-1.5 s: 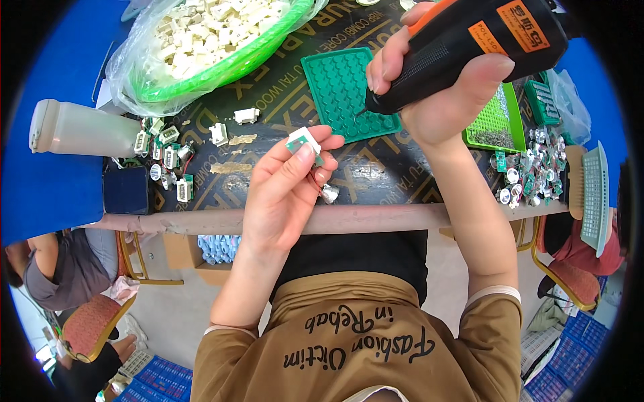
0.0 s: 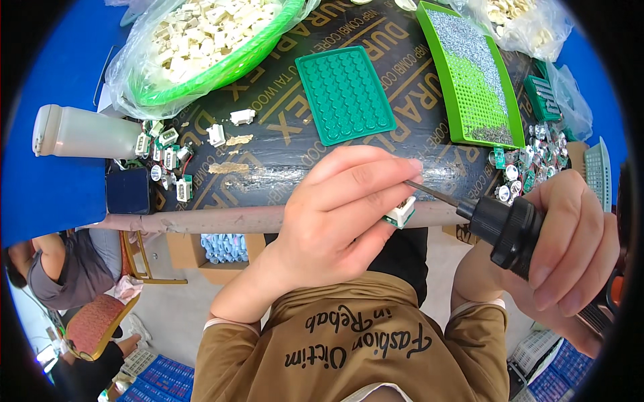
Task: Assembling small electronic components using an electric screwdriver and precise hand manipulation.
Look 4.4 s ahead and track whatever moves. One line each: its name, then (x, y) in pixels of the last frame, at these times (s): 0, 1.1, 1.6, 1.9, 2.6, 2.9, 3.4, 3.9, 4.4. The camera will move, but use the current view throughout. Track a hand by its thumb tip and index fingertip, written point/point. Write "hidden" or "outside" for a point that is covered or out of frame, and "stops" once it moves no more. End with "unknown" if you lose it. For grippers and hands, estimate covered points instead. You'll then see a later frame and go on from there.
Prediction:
black and orange electric screwdriver: (533, 246) (513, 274) (513, 282) (513, 284) (486, 285) (490, 286) (498, 288) (560, 232) (566, 198)
white housing assembled with green circuit board: (401, 211) (390, 179) (394, 186) (393, 185) (387, 181) (391, 183) (389, 184) (218, 151) (132, 148)
left hand: (387, 208)/(409, 189) (396, 195)/(401, 167) (399, 201)/(402, 171) (401, 200)/(404, 169) (397, 190)/(397, 167) (399, 193)/(401, 172) (397, 198)/(404, 175) (226, 161)/(213, 129) (147, 137)/(136, 122)
right hand: (572, 362)/(594, 285) (540, 391)/(574, 332) (534, 395)/(566, 343) (536, 389)/(566, 340) (495, 385)/(540, 373) (495, 371)/(537, 372) (506, 388)/(567, 329) (577, 301)/(579, 194) (573, 217)/(566, 155)

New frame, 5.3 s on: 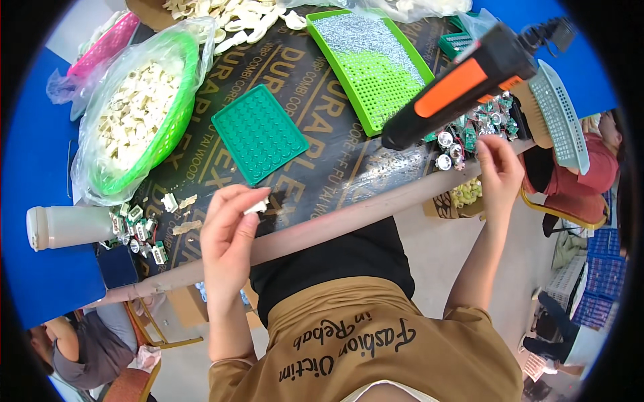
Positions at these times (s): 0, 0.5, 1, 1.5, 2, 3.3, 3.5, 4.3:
small white plastic housing: (257, 206) (276, 215) (276, 203) (272, 207) (295, 196) (286, 201) stops
green circuit board with wired LED reflector: hidden hidden hidden hidden (324, 196) (294, 204) stops
left hand: (255, 215)/(263, 192) (273, 217)/(262, 209) (259, 204)/(270, 191) (273, 209)/(263, 199) (283, 203)/(295, 179) (292, 214)/(290, 181) (291, 211)/(279, 169) (295, 214)/(278, 172)
right hand: (483, 145)/(484, 141) (446, 147)/(450, 134) (461, 119)/(461, 114) (536, 127)/(534, 115) (341, 205)/(334, 182) (319, 198)/(307, 191) stops

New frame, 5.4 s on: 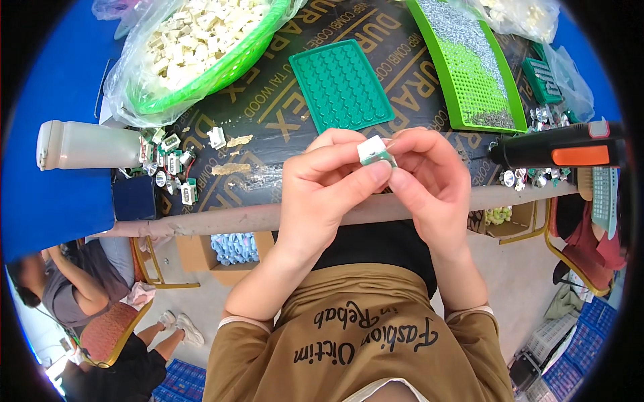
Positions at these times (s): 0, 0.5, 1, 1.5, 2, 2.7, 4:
small white plastic housing: (370, 148) (368, 145) (367, 143) (368, 144) (363, 137) (357, 133) (369, 172)
green circuit board with wired LED reflector: (380, 160) (378, 159) (378, 156) (378, 158) (374, 151) (370, 149) (374, 185)
left hand: (380, 170)/(382, 150) (380, 170)/(380, 149) (380, 165)/(375, 159) (378, 168)/(380, 149) (376, 157)/(379, 141) (369, 154)/(366, 147) (369, 198)/(382, 168)
right hand: (394, 175)/(397, 142) (387, 187)/(395, 142) (381, 186)/(395, 140) (384, 185)/(398, 138) (381, 178)/(398, 129) (377, 176)/(396, 131) (393, 189)/(399, 168)

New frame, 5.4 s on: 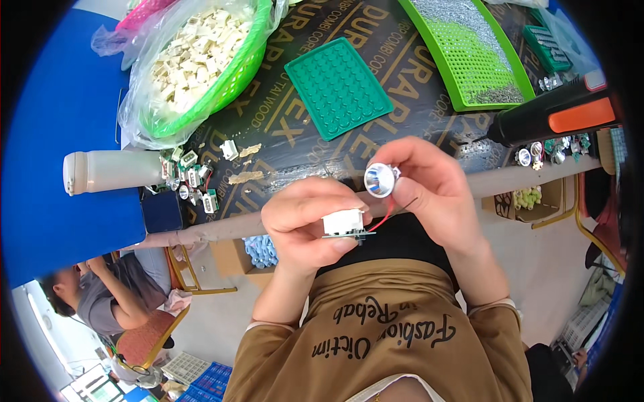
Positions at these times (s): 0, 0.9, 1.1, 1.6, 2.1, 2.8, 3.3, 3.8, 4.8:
small white plastic housing: (342, 221) (350, 161) (359, 162) (317, 140) (319, 148) (317, 151) (318, 156) (309, 149) (348, 144)
green circuit board with wired LED reflector: (350, 234) (361, 166) (369, 171) (405, 164) (530, 185) hidden hidden hidden hidden
left hand: (354, 244)/(353, 203) (358, 181)/(355, 157) (344, 171)/(359, 158) (309, 143)/(315, 130) (307, 151)/(309, 144) (304, 146)/(315, 140) (299, 145)/(311, 141) (296, 143)/(306, 133) (330, 140)/(336, 124)
right hand: (397, 186)/(377, 161) (383, 170)/(378, 144) (383, 172)/(379, 158) (416, 173)/(417, 157) (539, 193)/(541, 185) (577, 167)/(578, 157) (564, 124)/(562, 116) (579, 100)/(580, 97) (443, 200)/(439, 180)

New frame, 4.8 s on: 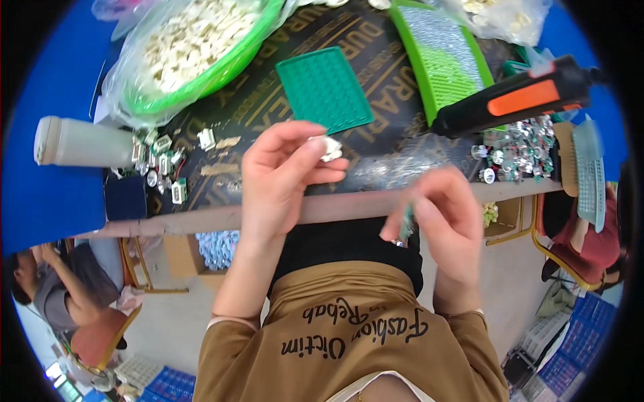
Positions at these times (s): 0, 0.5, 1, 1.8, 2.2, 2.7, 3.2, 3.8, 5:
small white plastic housing: (330, 149) (340, 165) (339, 167) (341, 168) (334, 168) (327, 164) (329, 160) (333, 163) (330, 154)
green circuit board with wired LED reflector: (406, 221) (371, 171) (394, 162) (353, 169) (345, 169) (336, 170) (341, 173) (348, 174) (343, 168)
left hand: (314, 143)/(321, 129) (326, 168)/(333, 137) (325, 174)/(331, 145) (331, 182)/(339, 145) (348, 182)/(342, 148) (341, 178)/(318, 140) (338, 177)/(306, 133) (340, 177)/(335, 148) (336, 172)/(331, 150)
right hand: (416, 205)/(413, 187) (372, 165)/(355, 141) (386, 177)/(392, 137) (367, 186)/(370, 160) (370, 183)/(363, 158) (364, 189)/(357, 161) (362, 179)/(356, 156) (357, 185)/(359, 156) (353, 183)/(353, 152)

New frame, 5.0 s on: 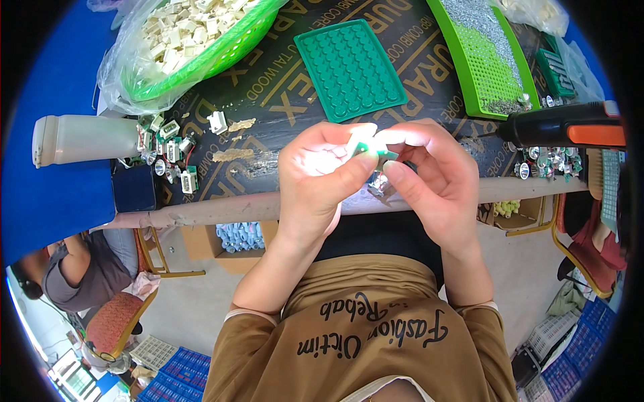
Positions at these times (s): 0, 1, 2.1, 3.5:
black and orange electric screwdriver: (569, 126) (569, 126) hidden (580, 62)
small white plastic housing: (362, 136) (366, 144) (401, 142) (412, 145)
green circuit board with wired LED reflector: (378, 154) (381, 158) (413, 154) (423, 155)
left hand: (369, 157)/(364, 131) (372, 156)/(368, 126) (409, 149)/(408, 130) (426, 159)/(424, 139)
right hand: (389, 171)/(390, 136) (426, 175)/(426, 148) unknown

